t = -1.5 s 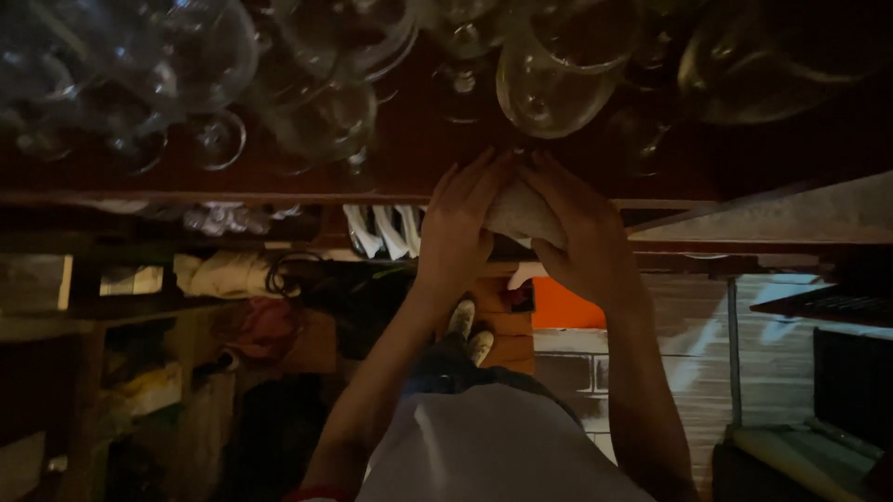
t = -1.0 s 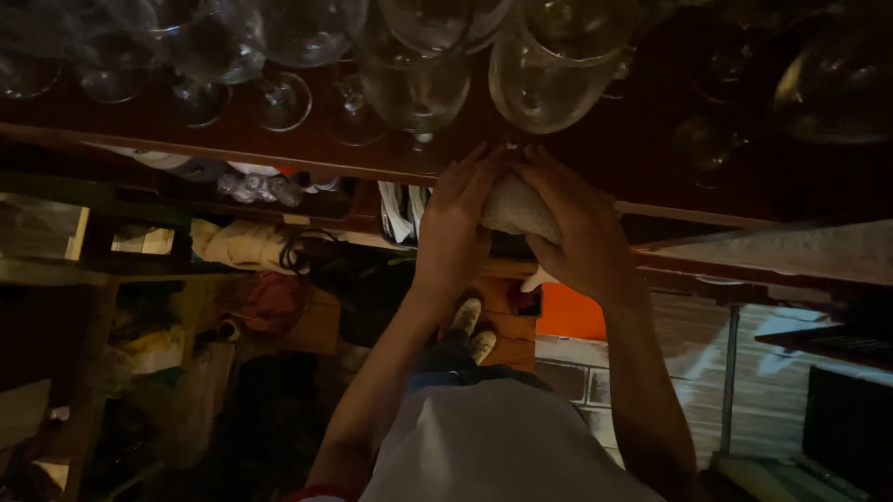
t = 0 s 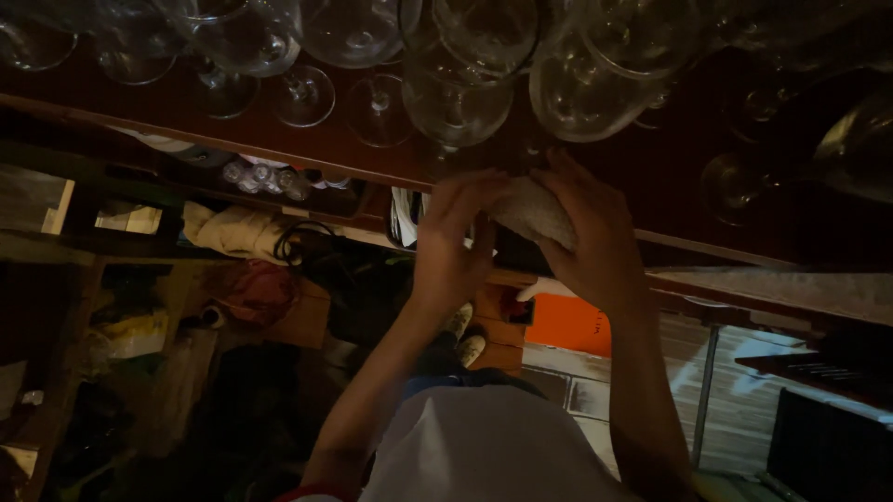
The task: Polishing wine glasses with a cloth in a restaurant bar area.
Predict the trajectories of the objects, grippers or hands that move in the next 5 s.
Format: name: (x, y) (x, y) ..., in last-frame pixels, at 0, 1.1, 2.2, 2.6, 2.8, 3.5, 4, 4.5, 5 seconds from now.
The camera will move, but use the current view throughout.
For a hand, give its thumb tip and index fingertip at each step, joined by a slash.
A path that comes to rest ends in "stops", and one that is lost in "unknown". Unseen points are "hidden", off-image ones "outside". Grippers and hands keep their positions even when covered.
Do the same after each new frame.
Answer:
beige knitted cloth: (533, 211) (537, 219) (588, 235) (618, 235) (619, 221) (621, 262) (627, 288) (624, 259) (608, 256)
large clear wine glass: hidden hidden (681, 53) (681, 53) (681, 53) (681, 53) (681, 53) (681, 53) (664, 98)
left hand: (483, 222)/(504, 183) (486, 219)/(514, 166) (537, 237)/(566, 193) (591, 217)/(619, 172) (600, 204)/(613, 157) (604, 238)/(617, 195) (589, 276)/(617, 248) (595, 248)/(604, 236) (596, 236)/(603, 178)
right hand: (536, 235)/(537, 168) (537, 240)/(525, 161) (600, 263)/(605, 189) (609, 236)/(618, 168) (606, 227)/(611, 170) (610, 264)/(616, 201) (622, 292)/(623, 233) (625, 267)/(630, 210) (607, 255)/(604, 194)

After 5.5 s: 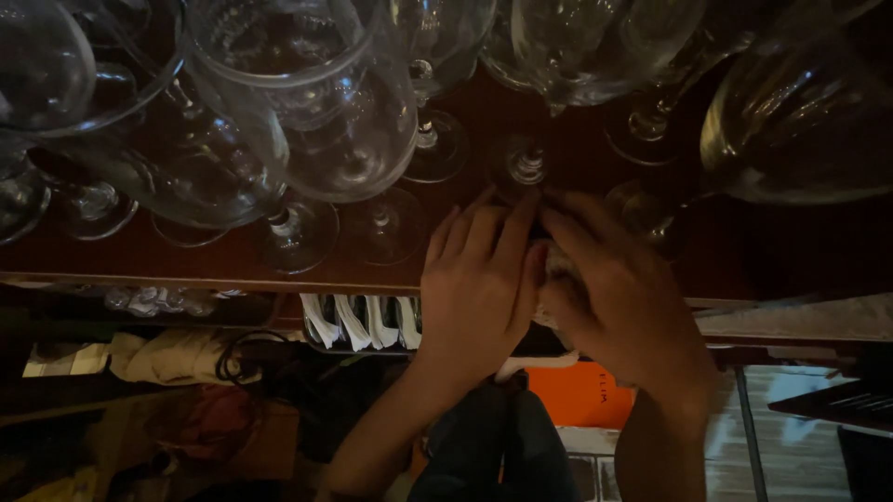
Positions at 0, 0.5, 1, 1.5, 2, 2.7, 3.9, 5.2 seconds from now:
beige knitted cloth: (558, 272) (558, 277) (584, 284) (580, 320) (584, 300) (651, 298) (645, 270) (575, 389)
large clear wine glass: (597, 49) (598, 65) (607, 98) (592, 115) (604, 133) (612, 143) (525, 288) (503, 321)
left hand: (538, 250)/(530, 190) (539, 248)/(530, 194) (541, 259)/(533, 211) (547, 255)/(545, 237) (547, 292)/(538, 243) (632, 235)/(584, 169) (555, 380)/(493, 260) (532, 381)/(475, 299)
right hand: (550, 281)/(542, 202) (554, 284)/(543, 210) (576, 279)/(561, 202) (556, 278)/(545, 220) (577, 298)/(562, 241) (616, 277)/(644, 204) (664, 252)/(699, 201) (558, 395)/(613, 365)

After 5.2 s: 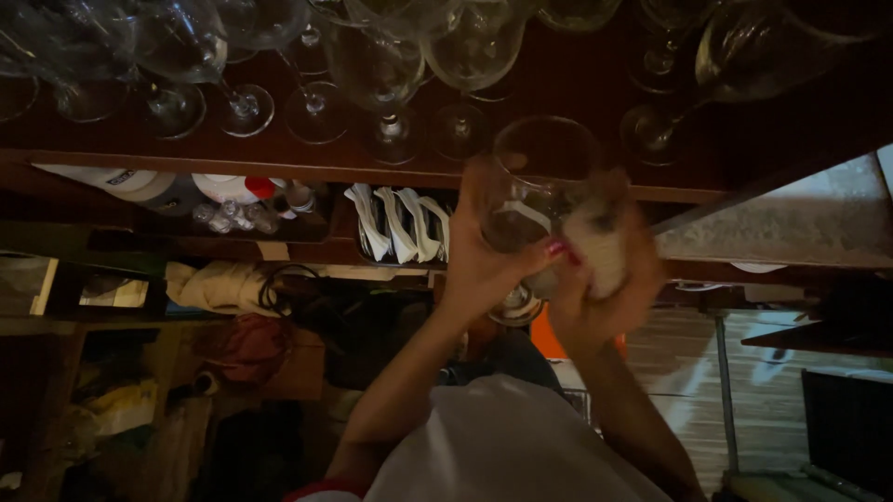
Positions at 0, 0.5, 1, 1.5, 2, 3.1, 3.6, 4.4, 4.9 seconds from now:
beige knitted cloth: (596, 244) (604, 238) (590, 265) (595, 226) (558, 288) (537, 245) (542, 229) (494, 248) (521, 243)
large clear wine glass: (537, 195) (539, 249) (540, 219) (526, 247) (518, 231) (515, 247) (496, 242) (466, 237) (484, 241)
left hand: (560, 242)/(517, 172) (547, 290)/(506, 179) (522, 258)/(511, 188) (464, 239)/(522, 188) (455, 212)/(479, 181) (552, 288)/(532, 198) (526, 283)/(501, 191) (497, 280)/(492, 198) (520, 272)/(488, 185)
right hand: (581, 253)/(629, 219) (659, 218)/(576, 154) (571, 280)/(654, 214) (598, 170)/(574, 140) (586, 238)/(610, 202) (552, 264)/(530, 237) (560, 278)/(529, 224) (496, 272)/(483, 250) (527, 237)/(515, 204)

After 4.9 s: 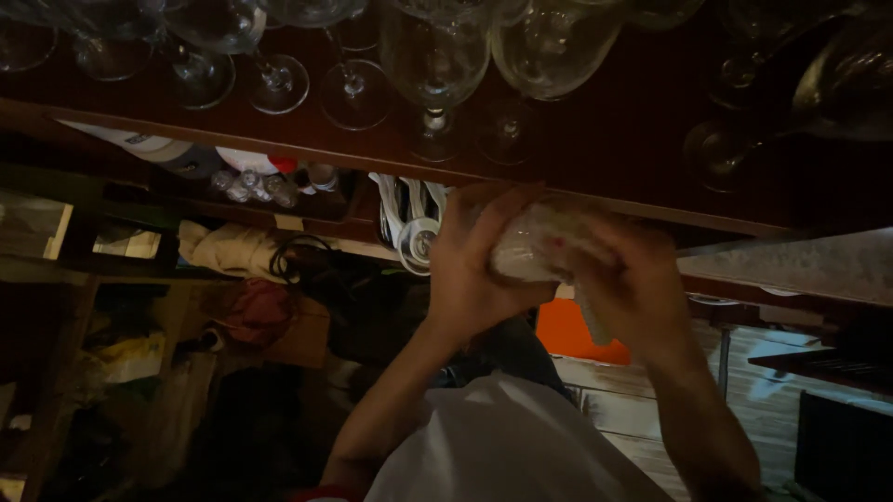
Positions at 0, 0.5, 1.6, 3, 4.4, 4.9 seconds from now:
beige knitted cloth: (558, 251) (534, 256) (558, 254) (587, 231) (595, 259) (609, 265)
large clear wine glass: (519, 244) (523, 248) (541, 250) (514, 210) (523, 193) (605, 159)
left hand: (553, 281)/(534, 187) (553, 293)/(548, 199) (561, 298)/(562, 194) (552, 248)/(500, 164) (565, 276)/(542, 204) (609, 256)/(608, 210)
right hand: (566, 245)/(557, 209) (553, 271)/(543, 246) (568, 255)/(556, 233) (566, 265)/(604, 234) (580, 282)/(607, 243) (560, 263)/(613, 221)

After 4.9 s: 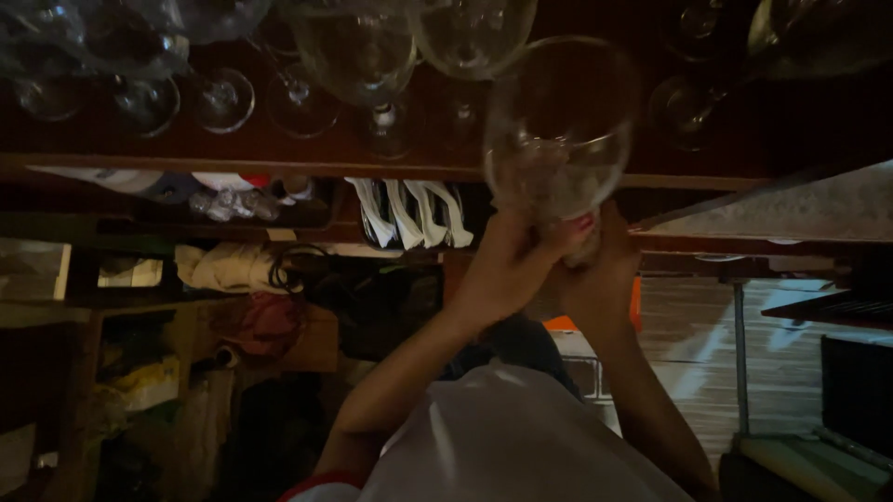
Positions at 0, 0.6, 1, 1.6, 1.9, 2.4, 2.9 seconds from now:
beige knitted cloth: (580, 240) (605, 165) (598, 112) (596, 166) (551, 171) (539, 145) (544, 169)
large clear wine glass: (558, 132) (620, 36) (602, 7) outside outside outside outside
left hand: (576, 232)/(571, 185) (596, 168)/(582, 97) (578, 148)/(551, 68) (532, 160)/(533, 111) (524, 182)/(534, 123) (520, 172)/(524, 100) (513, 181)/(523, 125)
right hand: (533, 244)/(579, 195) (573, 163)/(604, 131) (585, 114)/(623, 72) (562, 165)/(621, 100) (520, 180)/(555, 114) (523, 145)/(552, 75) (523, 182)/(550, 116)

